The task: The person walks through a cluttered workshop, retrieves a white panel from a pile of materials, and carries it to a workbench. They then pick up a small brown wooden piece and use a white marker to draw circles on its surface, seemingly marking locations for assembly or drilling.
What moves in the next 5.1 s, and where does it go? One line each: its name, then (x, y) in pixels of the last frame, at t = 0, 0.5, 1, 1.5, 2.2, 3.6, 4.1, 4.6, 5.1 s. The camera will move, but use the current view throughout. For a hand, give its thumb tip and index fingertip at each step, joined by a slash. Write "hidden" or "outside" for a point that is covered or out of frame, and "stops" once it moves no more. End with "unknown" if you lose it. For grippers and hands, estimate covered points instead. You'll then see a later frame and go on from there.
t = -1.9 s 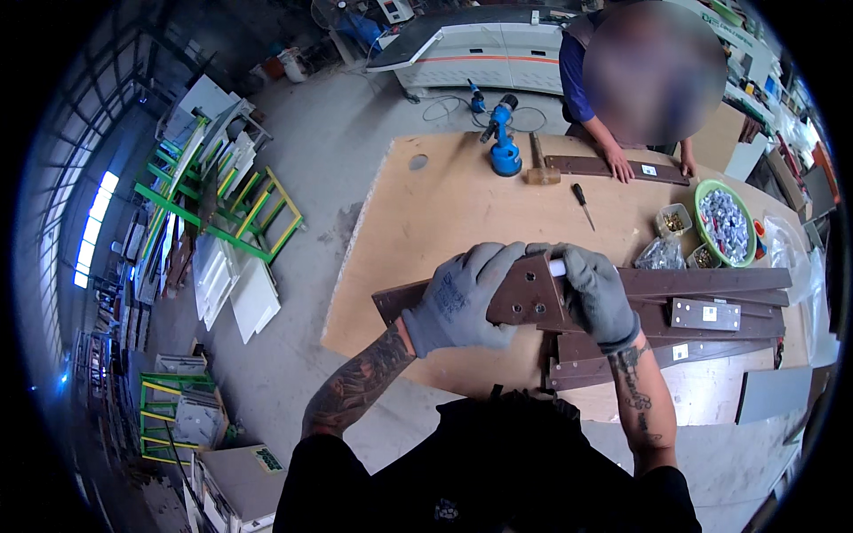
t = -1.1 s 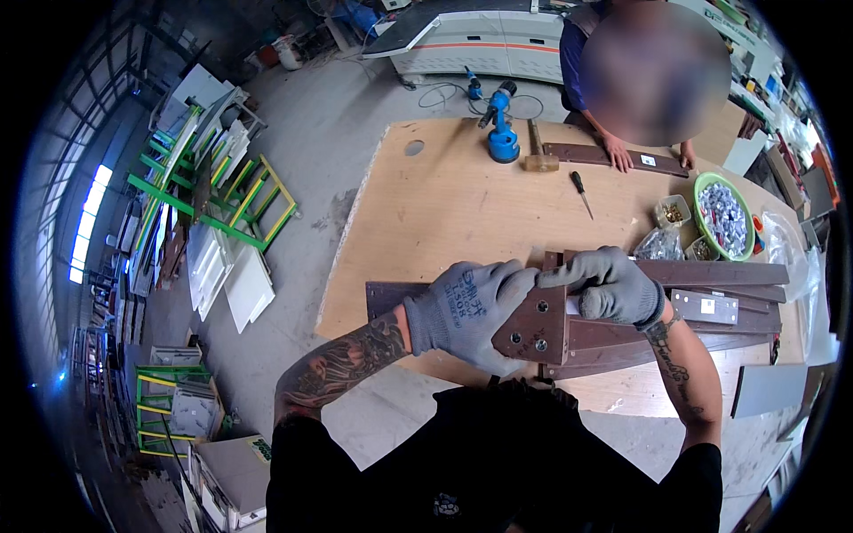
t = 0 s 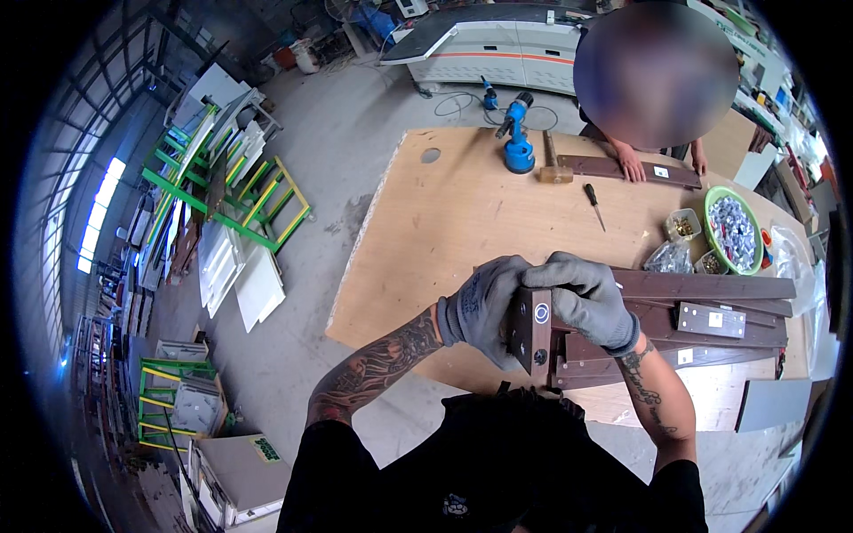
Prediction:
brown wooden board with drilled holes: (528, 328) (487, 299) (462, 300) (529, 297) (533, 287) (510, 247) (505, 256) (508, 260) (512, 265)
white plastic connector insert: (541, 313) (555, 285) (557, 297) (559, 282) (548, 271) (518, 235) (516, 259) stops
left hand: (518, 357)/(535, 285) (530, 330)/(539, 263) (525, 335)/(545, 268) (530, 327)/(544, 249) (537, 321)/(536, 243) (516, 269)/(484, 205) (523, 275)/(486, 207) (523, 278)/(491, 210) (525, 289)/(502, 213)
right hand: (555, 304)/(528, 281) (581, 275)/(549, 263) (585, 293)/(555, 277) (580, 312)/(549, 286) (550, 333)/(553, 285) (547, 318)/(563, 276) (538, 320)/(546, 286) (538, 322)/(546, 290) (534, 327)/(544, 294)

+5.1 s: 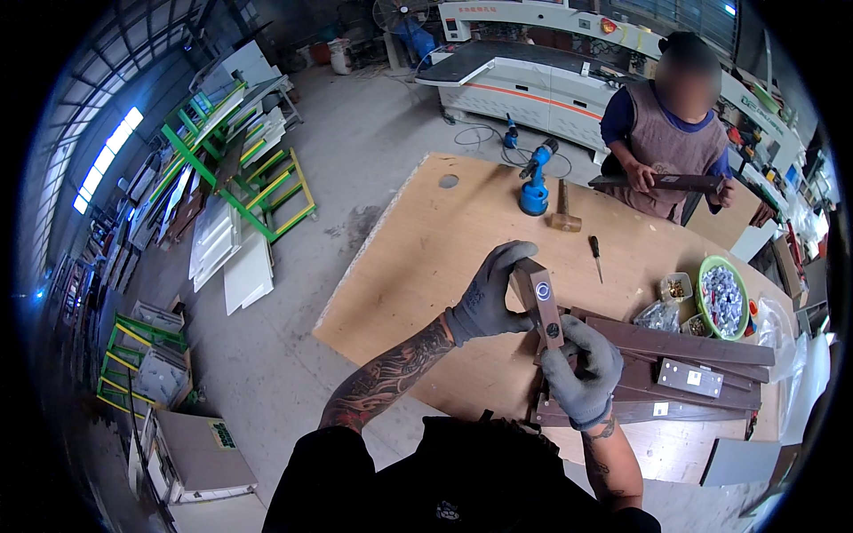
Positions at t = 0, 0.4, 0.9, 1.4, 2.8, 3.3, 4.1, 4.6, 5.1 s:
brown wooden board with drilled holes: (533, 296) (533, 291) (533, 290) (534, 291) (485, 344) (576, 372) (630, 379) (668, 353) (663, 359)
white plastic connector insert: (542, 290) (545, 292) (541, 285) (545, 286) hidden hidden hidden (681, 335) (701, 341)
left hand: (535, 320)/(530, 248) (537, 309)/(527, 244) (537, 313)/(529, 244) (537, 316)/(532, 246) (495, 327)/(488, 319) (588, 385)/(569, 349) (635, 400)/(625, 361) (663, 376)/(666, 330) (657, 379)/(670, 333)
right hand: (548, 353)/(561, 324) (551, 350)/(561, 322) (547, 347)/(559, 317) (548, 348)/(559, 319) (625, 415)/(625, 404) (707, 355)/(705, 352) (734, 312)/(735, 307) (728, 344)/(722, 333) (721, 359)/(722, 346)

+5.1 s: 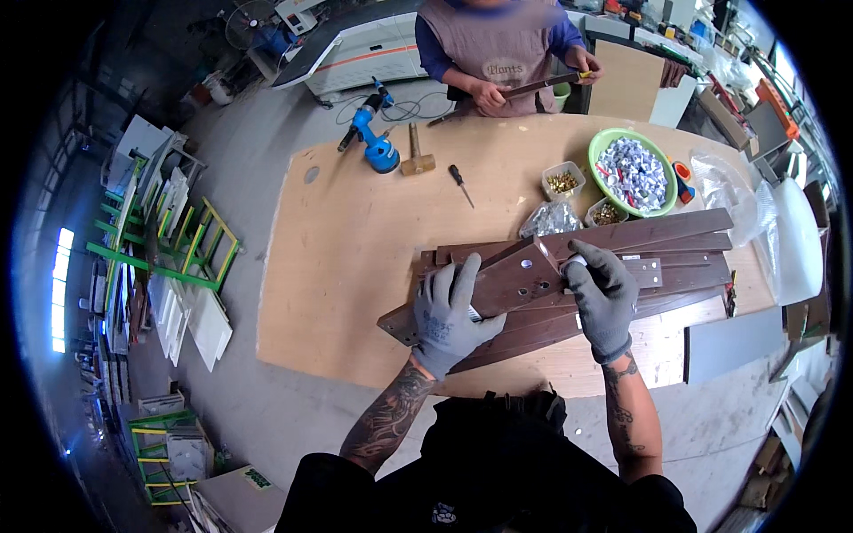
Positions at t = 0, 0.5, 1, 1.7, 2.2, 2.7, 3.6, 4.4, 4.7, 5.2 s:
brown wooden board with drilled holes: (485, 288) (460, 297) (453, 302) (450, 302) (449, 296) (446, 316) (449, 331) (446, 310) (448, 306) (476, 297)
white plastic connector insert: (542, 249) (508, 261) (501, 253) (490, 252) (496, 248) (440, 308) (448, 333) (472, 298) (479, 292) (506, 286)
white plastic connector insert: (573, 264) (558, 255) (550, 245) (533, 243) (529, 263) (517, 310) (512, 337) (476, 338) (480, 339) (509, 332)
left hand: (496, 311)/(473, 258) (482, 317)/(449, 265) (481, 317)/(443, 265) (474, 316)/(436, 267) (466, 315)/(422, 269) (463, 324)/(408, 289) (474, 335)/(410, 296) (451, 338)/(454, 245) (452, 335)/(458, 242) (471, 337)/(480, 242)
right hand: (574, 267)/(574, 247) (555, 261)/(557, 239) (553, 249)/(552, 226) (538, 251)/(541, 226) (538, 263)/(532, 239) (530, 310)/(513, 280) (523, 346)/(513, 315) (479, 347)/(489, 330) (492, 345)/(497, 327) (518, 339)/(522, 324)

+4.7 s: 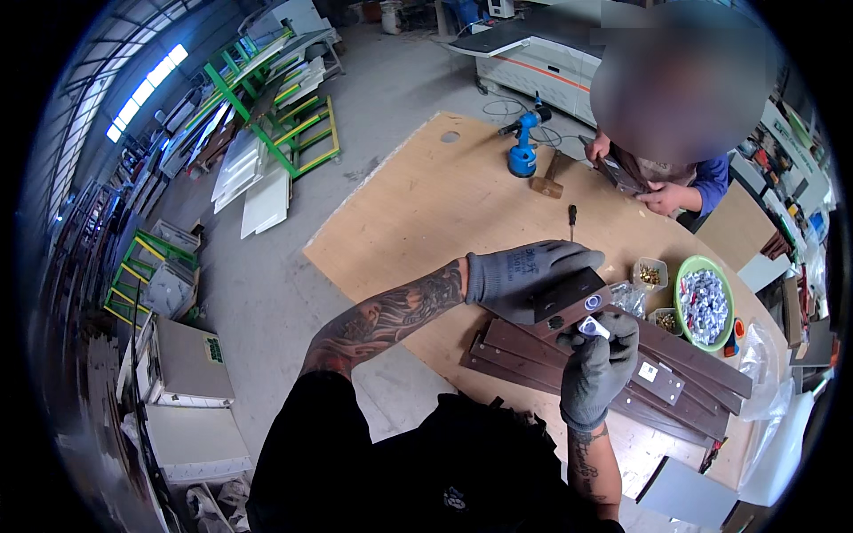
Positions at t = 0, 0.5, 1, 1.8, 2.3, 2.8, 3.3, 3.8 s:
brown wooden board with drilled holes: (565, 298) (588, 305) (589, 307) (585, 311) (586, 312) (584, 312) (560, 270) (557, 258)
white plastic connector insert: (593, 302) (613, 311) (613, 314) (610, 315) (614, 316) (613, 316) (616, 299) (625, 283)
white plastic connector insert: (593, 328) (613, 336) (617, 340) (614, 340) (617, 341) (616, 341) (626, 348) (647, 330)
left hand: (549, 324)/(605, 258) (559, 334)/(619, 268) (559, 338)/(621, 271) (555, 337)/(619, 273) (558, 339)/(620, 276) (556, 337)/(617, 274) (550, 295)/(580, 228) (542, 292)/(594, 222)
right hand: (604, 334)/(605, 328) (621, 340)/(620, 338) (627, 350)/(622, 338) (621, 346)/(620, 342) (624, 348)/(621, 342) (620, 348)/(622, 344) (618, 351)/(641, 349) (643, 336)/(651, 325)

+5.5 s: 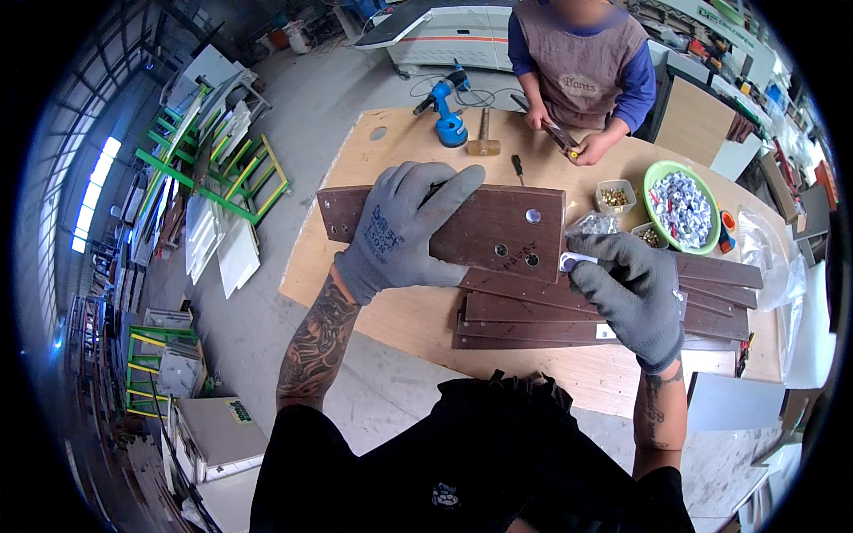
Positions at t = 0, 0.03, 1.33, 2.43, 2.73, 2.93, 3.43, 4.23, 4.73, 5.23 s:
brown wooden board with drilled holes: (450, 227) (450, 227) (453, 235) (449, 237) (482, 228) (491, 228) (510, 205) (523, 201) (533, 223) (535, 245)
white plastic connector insert: (533, 216) (533, 216) (554, 231) (555, 243) (523, 152) (528, 147) (526, 137) (535, 137) (561, 163) (580, 175)
white plastic connector insert: (576, 263) (576, 263) (580, 263) (571, 271) (605, 233) (583, 232) (563, 214) (576, 212) (580, 223) (584, 233)
left hand: (452, 263)/(476, 175) (452, 263)/(476, 175) (477, 270)/(506, 196) (481, 270)/(520, 209) (507, 252)/(498, 173) (514, 251)/(507, 173) (525, 251)/(483, 153) (533, 246)/(484, 145) (535, 266)/(504, 164) (553, 283)/(552, 198)
right hand: (576, 268)/(580, 257) (575, 269)/(580, 257) (575, 269)/(587, 268) (573, 274)/(573, 279) (614, 238)/(604, 223) (588, 241)/(583, 215) (562, 228)/(568, 218) (565, 222)/(580, 214) (566, 242)/(568, 196) (571, 245)/(581, 183)

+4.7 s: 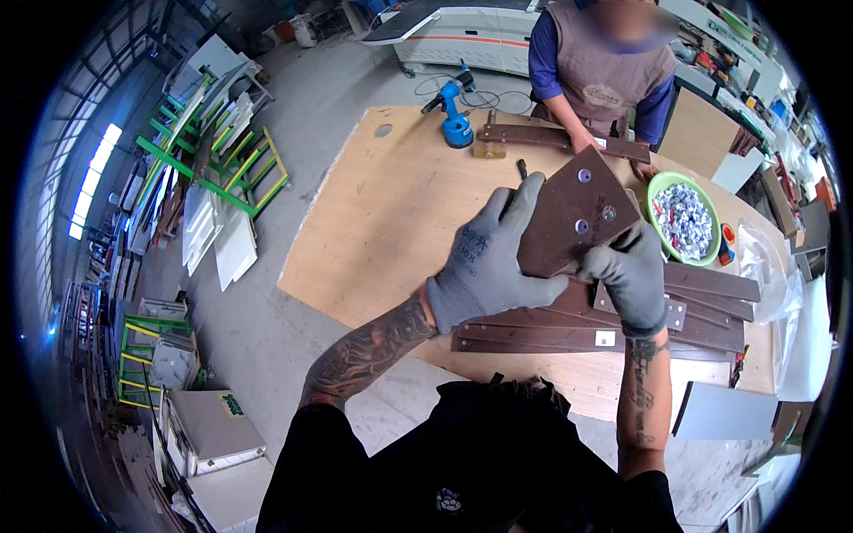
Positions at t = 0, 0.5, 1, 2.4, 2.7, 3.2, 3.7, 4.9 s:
brown wooden board with drilled holes: (553, 233) (552, 255) (546, 256) (524, 174) (558, 201) (562, 242) (563, 230) (547, 188)
white plastic connector insert: (584, 175) (601, 188) hidden hidden hidden hidden hidden (506, 65)
white plastic connector insert: (599, 236) (602, 245) (592, 231) (537, 52) (564, 125) (558, 184) (555, 173) (566, 88)
left hand: (552, 275)/(526, 172) (571, 295)/(570, 208) (569, 280)/(567, 213) (545, 98)/(547, 109) (561, 230)/(561, 227) (574, 272)/(558, 255) (579, 260)/(561, 244) (594, 257)/(522, 190)
right hand: (588, 255)/(587, 207) (588, 257)/(599, 194) (587, 235)/(602, 178) (510, 316)/(521, 248) (549, 317)/(554, 273) (688, 239)/(692, 236) (691, 235)/(697, 231) (587, 306)/(599, 304)

